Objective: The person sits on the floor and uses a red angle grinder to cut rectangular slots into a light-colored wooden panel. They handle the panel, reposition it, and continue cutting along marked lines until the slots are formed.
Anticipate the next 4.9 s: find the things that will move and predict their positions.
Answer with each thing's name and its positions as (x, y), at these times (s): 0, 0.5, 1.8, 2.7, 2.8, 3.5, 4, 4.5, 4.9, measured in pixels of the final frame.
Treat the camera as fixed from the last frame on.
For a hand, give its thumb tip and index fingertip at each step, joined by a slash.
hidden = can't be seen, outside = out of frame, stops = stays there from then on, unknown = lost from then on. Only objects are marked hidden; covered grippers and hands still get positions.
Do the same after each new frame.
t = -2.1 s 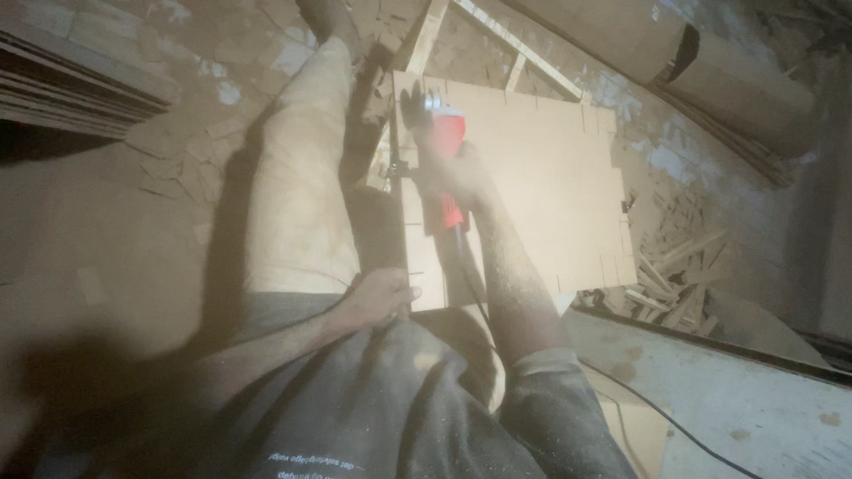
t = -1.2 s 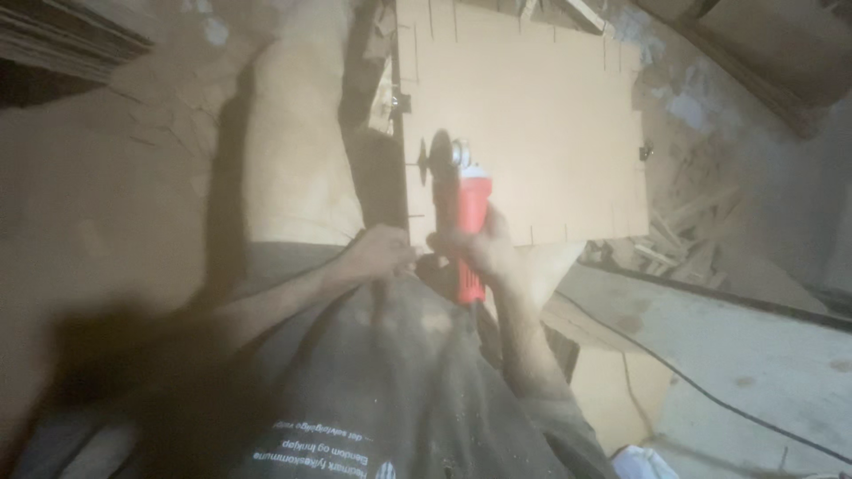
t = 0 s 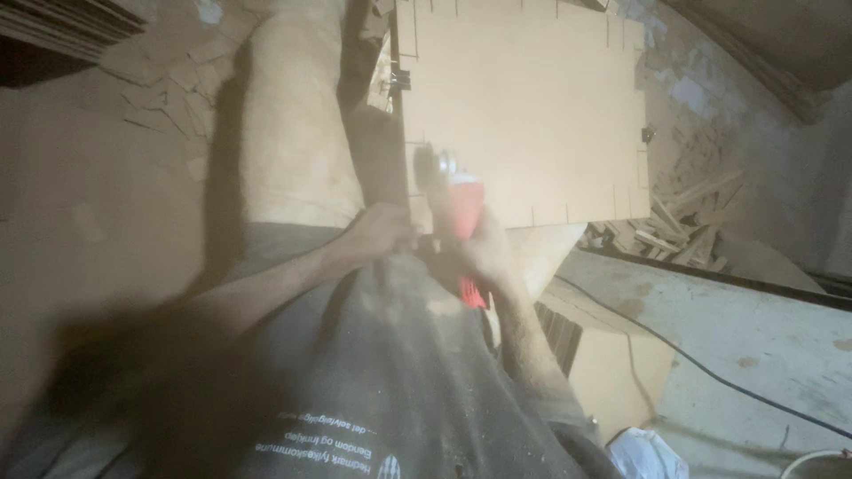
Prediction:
red angle grinder: (465, 220) (504, 208) (506, 175) (524, 169) (525, 168) (540, 196) (532, 198) (545, 206) (537, 211)
light wooden panel with clips: (527, 110) (510, 101) (513, 98) (511, 96) (512, 95) (514, 97) (514, 99) (507, 95) (472, 93)
left hand: (419, 229)/(416, 237) (378, 207)/(373, 222) (376, 190)/(374, 212) (367, 180)/(365, 207) (367, 180)/(366, 207) (367, 181)/(368, 204) (368, 181)/(369, 202) (352, 170)/(349, 196) (303, 166)/(285, 191)
right hand: (440, 241)/(443, 199) (479, 222)/(485, 198) (479, 187)/(489, 161) (504, 161)/(512, 166) (501, 168)/(513, 167) (516, 208)/(530, 185) (509, 205)/(539, 190) (523, 214)/(533, 188) (517, 220)/(525, 198)

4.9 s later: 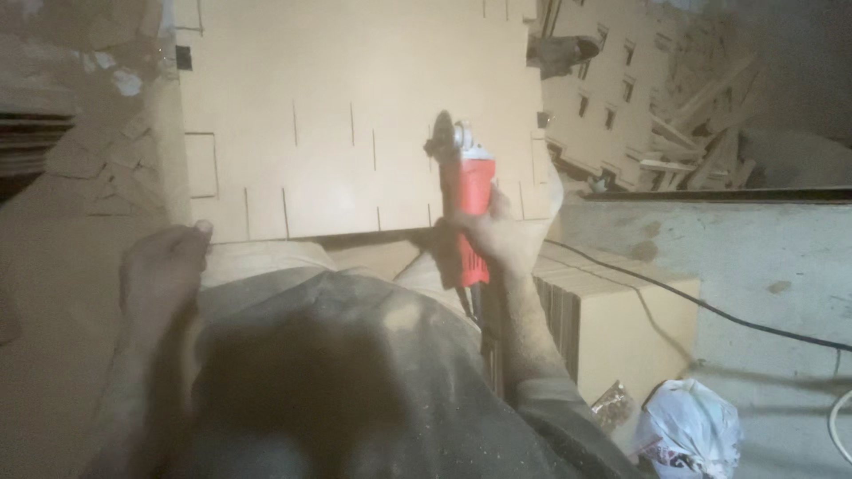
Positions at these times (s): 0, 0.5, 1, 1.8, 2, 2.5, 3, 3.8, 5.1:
red angle grinder: (474, 198) (462, 199) (456, 200) (478, 177) (475, 174) (473, 179) (503, 189) (497, 191) (500, 135)
light wooden panel with clips: (366, 90) (363, 90) (363, 92) (364, 91) (364, 91) (364, 93) (348, 89) (351, 90) (344, 108)
left hand: (203, 230)/(196, 259) (354, 242)/(351, 194) (354, 238)/(348, 194) (406, 236)/(415, 257) (390, 226)/(413, 251) (388, 226)/(403, 243) (376, 231)/(384, 249) (379, 227)/(389, 245) (378, 239)/(390, 260)
right hand: (452, 216)/(460, 186) (438, 221)/(459, 186) (432, 221)/(453, 188) (452, 200)/(466, 168) (448, 197)/(465, 163) (447, 201)/(463, 169) (478, 208)/(493, 180) (471, 207)/(490, 176) (474, 152)/(487, 122)

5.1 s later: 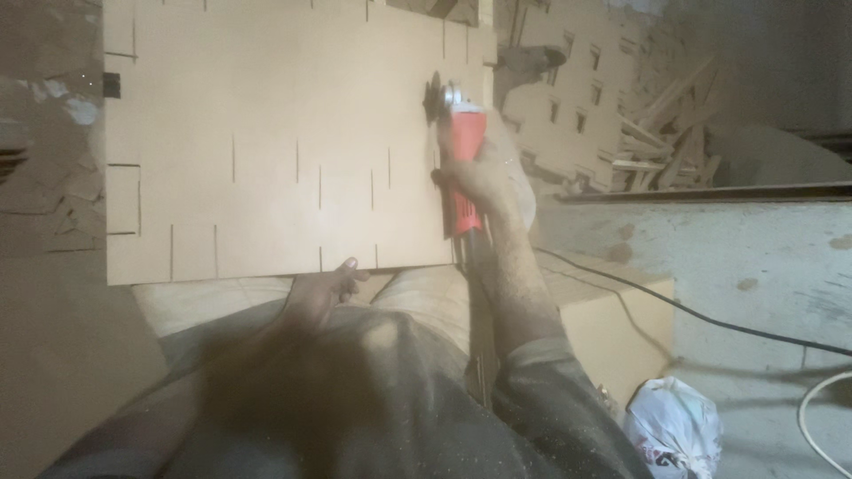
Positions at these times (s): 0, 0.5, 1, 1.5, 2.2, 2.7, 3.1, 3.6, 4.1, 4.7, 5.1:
red angle grinder: (465, 153) (456, 153) (431, 139) (425, 141) (418, 116) (412, 114) (411, 114) (378, 122) (358, 112) (354, 111) (359, 130)
light wooden panel with clips: (306, 132) (308, 126) (311, 125) (306, 125) (320, 127) (317, 128) (320, 127) (321, 127) (316, 126) (320, 129) (323, 128)
left hand: (350, 263)/(364, 282) (357, 264)/(371, 281) (360, 263)/(379, 279) (358, 265)/(374, 280) (377, 268)/(395, 280) (373, 267)/(394, 278) (372, 267)/(394, 276) (354, 268)/(363, 272) (345, 263)/(357, 262) (348, 264)/(365, 266) (357, 264)/(376, 279)
right hand: (440, 172)/(452, 140) (428, 177)/(452, 153) (405, 163)/(418, 138) (396, 161)/(414, 130) (388, 137)/(401, 112) (387, 134)/(401, 105) (382, 139)/(390, 101) (350, 146)/(365, 120) (329, 137)/(345, 111) (318, 124)/(341, 106) (326, 157)/(342, 127)

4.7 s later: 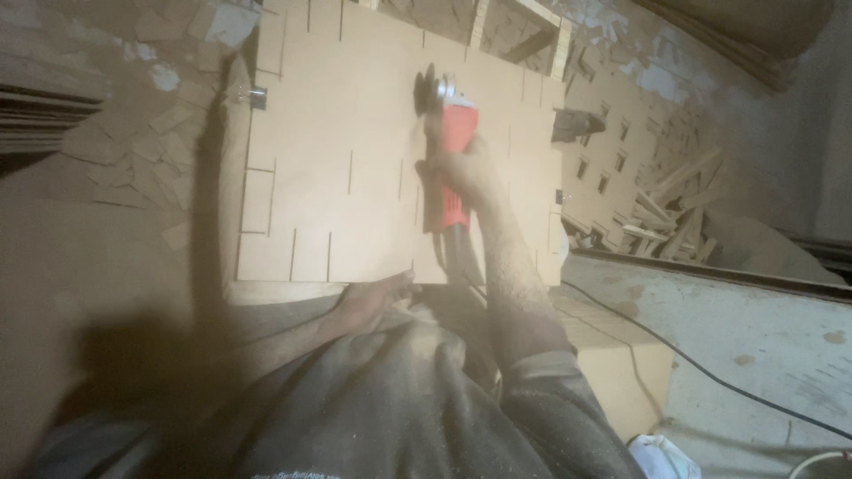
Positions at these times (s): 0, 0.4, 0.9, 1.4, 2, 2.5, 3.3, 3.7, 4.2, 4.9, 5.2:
red angle grinder: (455, 146) (461, 164) (447, 167) (445, 168) (401, 163) (396, 158) (521, 212) (676, 331) (611, 344) (532, 271) (530, 277)
light wooden panel with clips: (409, 152) (413, 152) (419, 154) (421, 156) (424, 152) (425, 151) (406, 142) (386, 96) (443, 92) (436, 132) (430, 132)
left hand: (408, 276)/(417, 280) (416, 278)/(425, 294) (423, 282)/(428, 304) (425, 281)/(431, 300) (424, 291)/(432, 300) (421, 293)/(423, 307) (406, 273)/(412, 286) (321, 210)/(319, 200) (349, 31)/(337, 17) (407, 275)/(403, 228) (444, 270)/(454, 237)
right hand: (425, 151)/(442, 139) (429, 181)/(443, 157) (416, 188)/(431, 164) (414, 185)/(424, 158) (370, 182)/(383, 158) (360, 162)/(377, 164) (503, 236)/(517, 219) (648, 334)/(665, 312) (590, 349)/(602, 332) (508, 282)/(521, 255) (511, 289)/(521, 260)

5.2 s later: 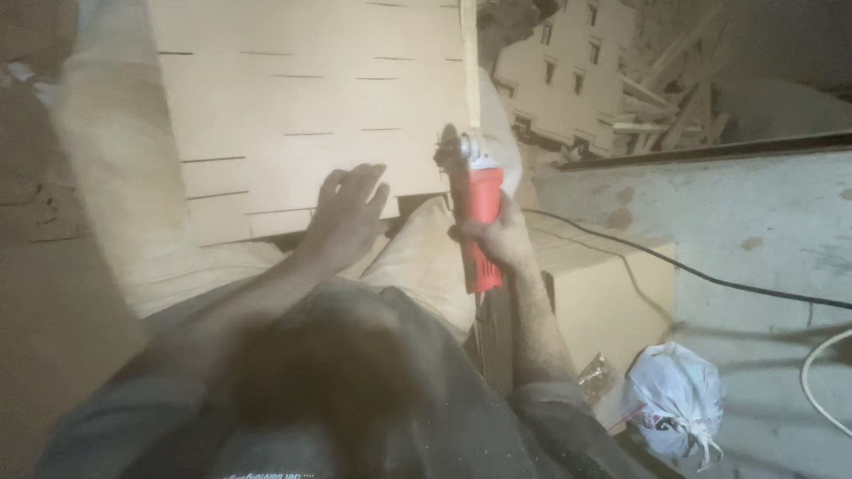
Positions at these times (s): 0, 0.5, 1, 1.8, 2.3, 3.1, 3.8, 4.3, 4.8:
red angle grinder: (482, 208) (477, 206) (473, 207) (471, 207) (389, 211) (381, 199) (380, 200) (422, 170) (345, 126)
light wooden panel with clips: (317, 72) (319, 76) (320, 73) (348, 58) (360, 48) stops
left hand: (384, 224)/(385, 185) (387, 225)/(383, 189) (387, 226)/(383, 187) (307, 224)/(259, 161) (294, 201)/(286, 182) (299, 198)/(292, 180) (294, 198)/(280, 166) (335, 203)/(340, 177) (347, 219)/(287, 167)
right hand: (461, 226)/(470, 191) (452, 228)/(472, 189) (452, 227)/(468, 194) (450, 227)/(456, 189) (367, 241)/(381, 201) (363, 224)/(375, 179) (356, 225)/(379, 177) (401, 200)/(409, 174) (326, 151)/(327, 119)

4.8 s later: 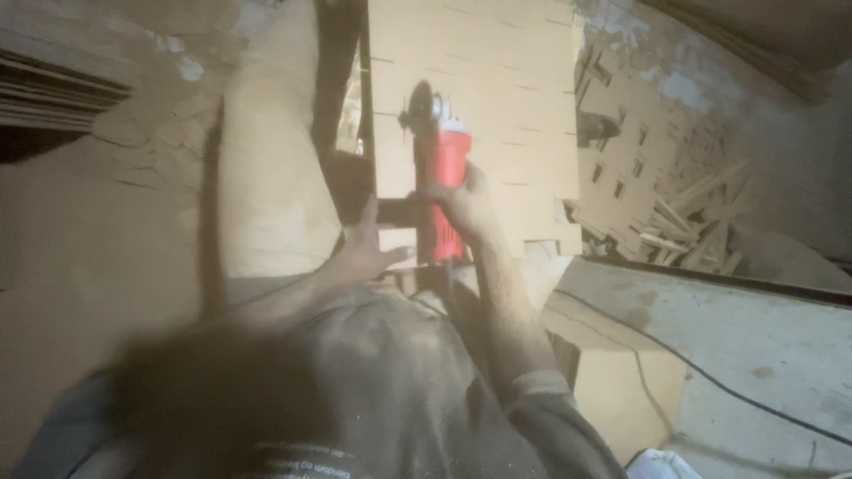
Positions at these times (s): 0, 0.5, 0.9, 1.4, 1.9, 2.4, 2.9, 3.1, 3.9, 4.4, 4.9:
red angle grinder: (447, 173) (432, 123) (426, 118) (426, 149) (459, 131) (452, 125) (448, 140) (451, 151) (472, 132) (469, 145) (471, 199)
light wooden panel with clips: (474, 116) (472, 104) (471, 101) (470, 107) (464, 101) stops
left hand: (412, 249)/(374, 191) (410, 253)/(389, 205) (411, 250)/(396, 211) (404, 245)/(387, 204) (382, 240)/(347, 177) stops
right hand: (426, 189)/(432, 164) (405, 142)/(413, 121) (394, 128)/(404, 120) (402, 168)/(409, 141) (433, 147)/(443, 124) (421, 126)/(437, 124) (421, 159)/(433, 142) (422, 168)/(434, 147) (442, 145)/(467, 124) (442, 163)/(452, 146) (442, 215)/(457, 185)

